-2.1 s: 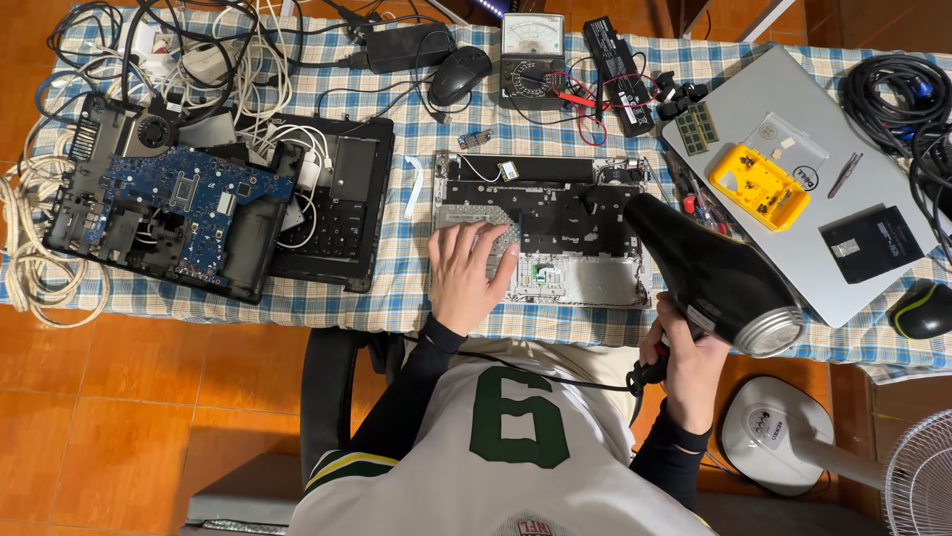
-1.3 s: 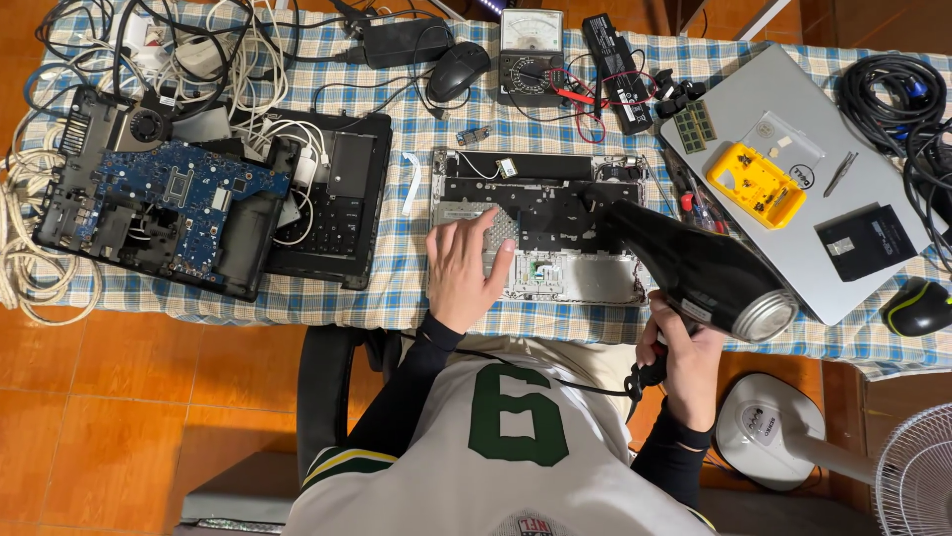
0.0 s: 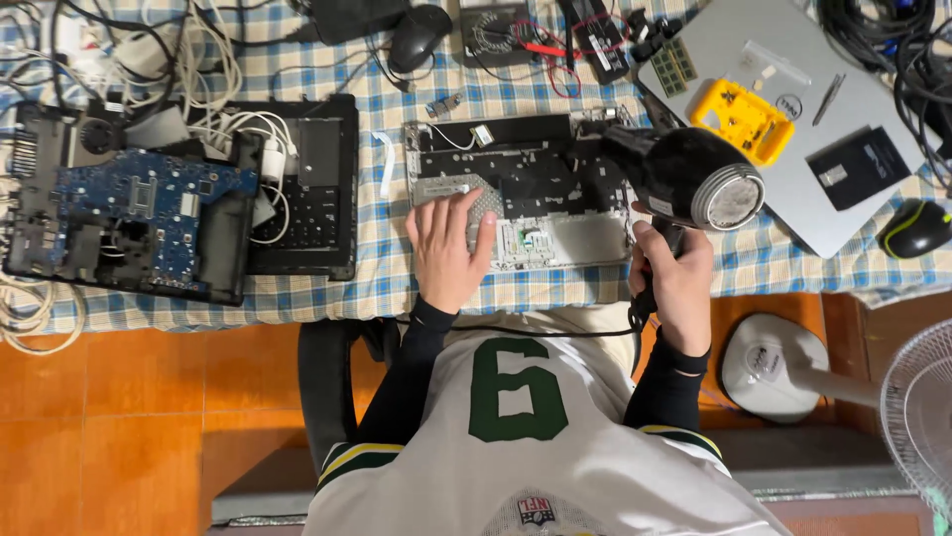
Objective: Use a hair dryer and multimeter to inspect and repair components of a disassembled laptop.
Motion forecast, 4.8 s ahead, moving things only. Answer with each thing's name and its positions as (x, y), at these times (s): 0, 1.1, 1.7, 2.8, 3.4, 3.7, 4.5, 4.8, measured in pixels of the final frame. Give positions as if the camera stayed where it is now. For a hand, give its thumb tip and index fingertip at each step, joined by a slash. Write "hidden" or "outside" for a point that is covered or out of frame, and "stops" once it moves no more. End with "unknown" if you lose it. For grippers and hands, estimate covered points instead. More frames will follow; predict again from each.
black hair dryer: (690, 176) (680, 178) (659, 180) (631, 193) (617, 196) (618, 196) (576, 184) (561, 184)
left hand: (489, 216)/(476, 192) (488, 222)/(475, 198) (489, 221)/(476, 197) (487, 220)/(474, 197) (487, 220)/(472, 195) (482, 217)/(467, 191) (434, 209)/(426, 189) (432, 212)/(430, 193)
right hand: (643, 226)/(636, 210) (638, 235)/(632, 246) (615, 239)/(606, 248) (596, 248)/(582, 234) (585, 254)/(570, 234) (586, 254)/(568, 232) (556, 249)/(539, 224) (538, 250)/(533, 261)

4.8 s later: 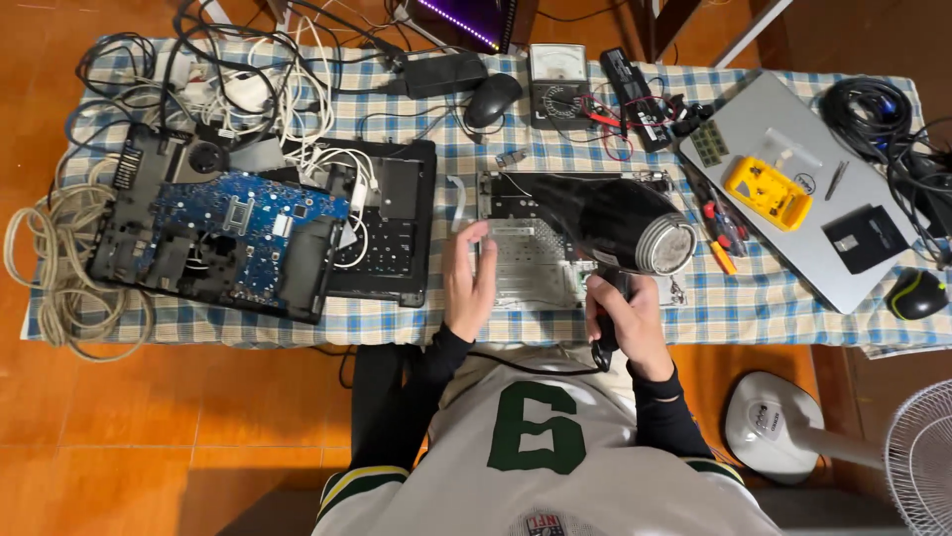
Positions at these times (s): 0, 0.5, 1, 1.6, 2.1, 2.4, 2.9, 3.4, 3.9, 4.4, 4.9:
black hair dryer: (617, 220) (626, 214) (611, 204) (613, 198) (607, 209) (597, 207) (604, 218) (601, 225) stops
left hand: (489, 244)/(484, 226) (488, 252)/(483, 234) (499, 258)/(498, 238) (486, 246)/(485, 229) (458, 247)/(457, 237) (461, 249)/(462, 240) (464, 249)/(466, 242) stops
right hand: (595, 281)/(589, 290) (590, 277)/(582, 283) (576, 265)/(564, 244) (574, 264)/(573, 282) (574, 272)/(567, 270) (562, 268)/(558, 268) (570, 279)/(558, 251) (568, 286)/(556, 259) stops

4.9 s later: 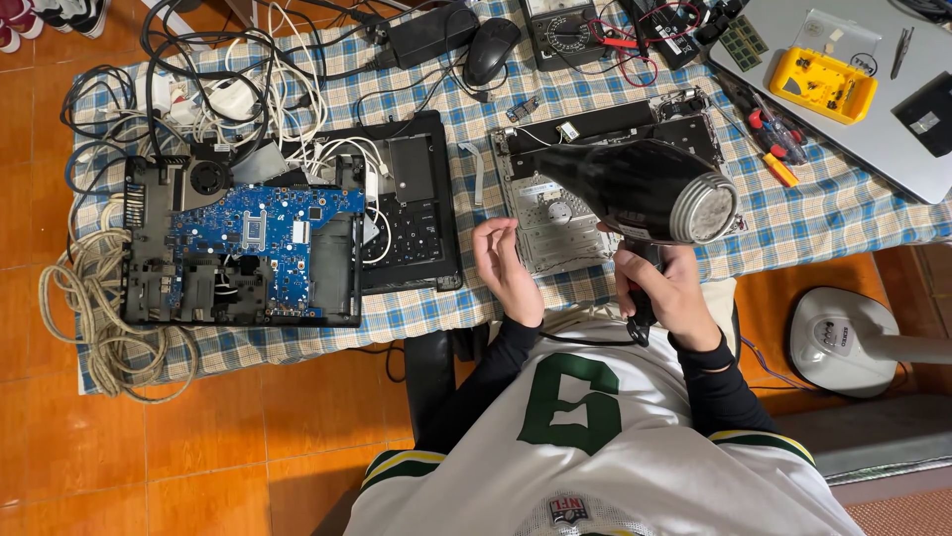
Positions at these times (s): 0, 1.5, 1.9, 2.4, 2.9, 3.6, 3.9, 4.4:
black hair dryer: (649, 189) (654, 188) (653, 188) (654, 189) (655, 180) (675, 173) (673, 179) (670, 180)
right hand: (622, 257)/(603, 228) (625, 255)/(607, 226) (623, 255)/(608, 226) (623, 256)/(606, 226) (628, 248)/(609, 222) (641, 238)/(621, 212) stops

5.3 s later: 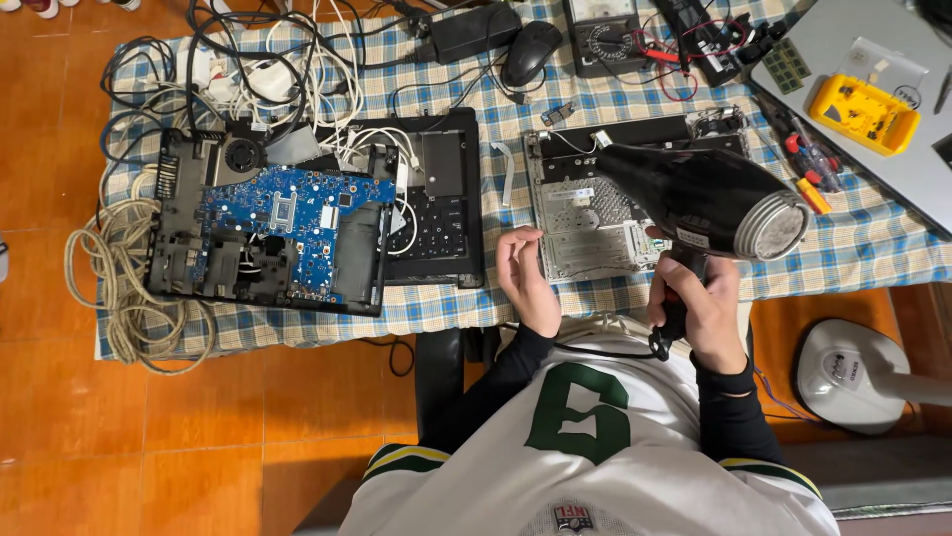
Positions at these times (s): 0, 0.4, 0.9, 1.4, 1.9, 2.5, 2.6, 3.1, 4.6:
black hair dryer: (708, 201) (691, 185) (698, 181) (691, 190) stops
left hand: (529, 240)/(534, 240) (530, 242)/(536, 240) (596, 252)/(538, 199) (609, 278)/(549, 195) stops
right hand: (668, 263)/(650, 234) (658, 253)/(635, 227) (656, 251)/(636, 226) (652, 255)/(632, 226) stops

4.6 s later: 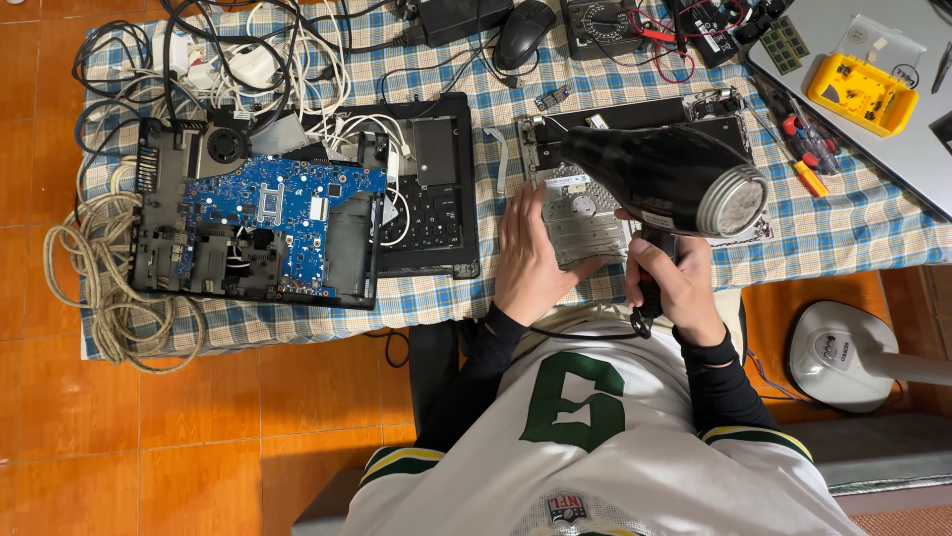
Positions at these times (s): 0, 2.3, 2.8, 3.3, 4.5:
left hand: (599, 262)/(540, 186) (590, 246)/(533, 184) (591, 246)/(533, 184) (579, 233)/(512, 183) (572, 227)/(510, 182)

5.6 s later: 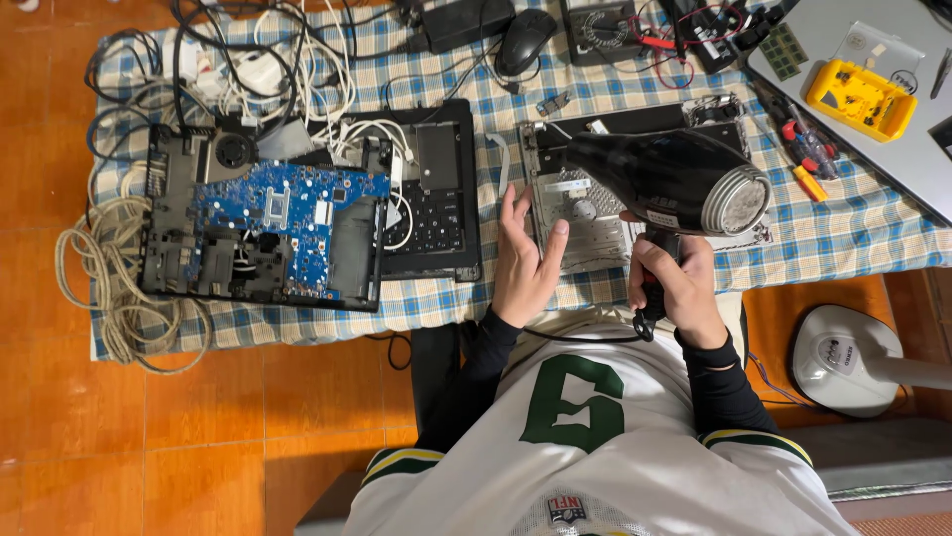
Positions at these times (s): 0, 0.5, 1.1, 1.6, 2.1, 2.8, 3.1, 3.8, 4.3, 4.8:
black hair dryer: (678, 180) (681, 175) (676, 175) (677, 180) (667, 187) stops
left hand: (564, 230)/(510, 187) (564, 231)/(511, 189) (564, 231)/(513, 190) (521, 214)/(498, 182) stops

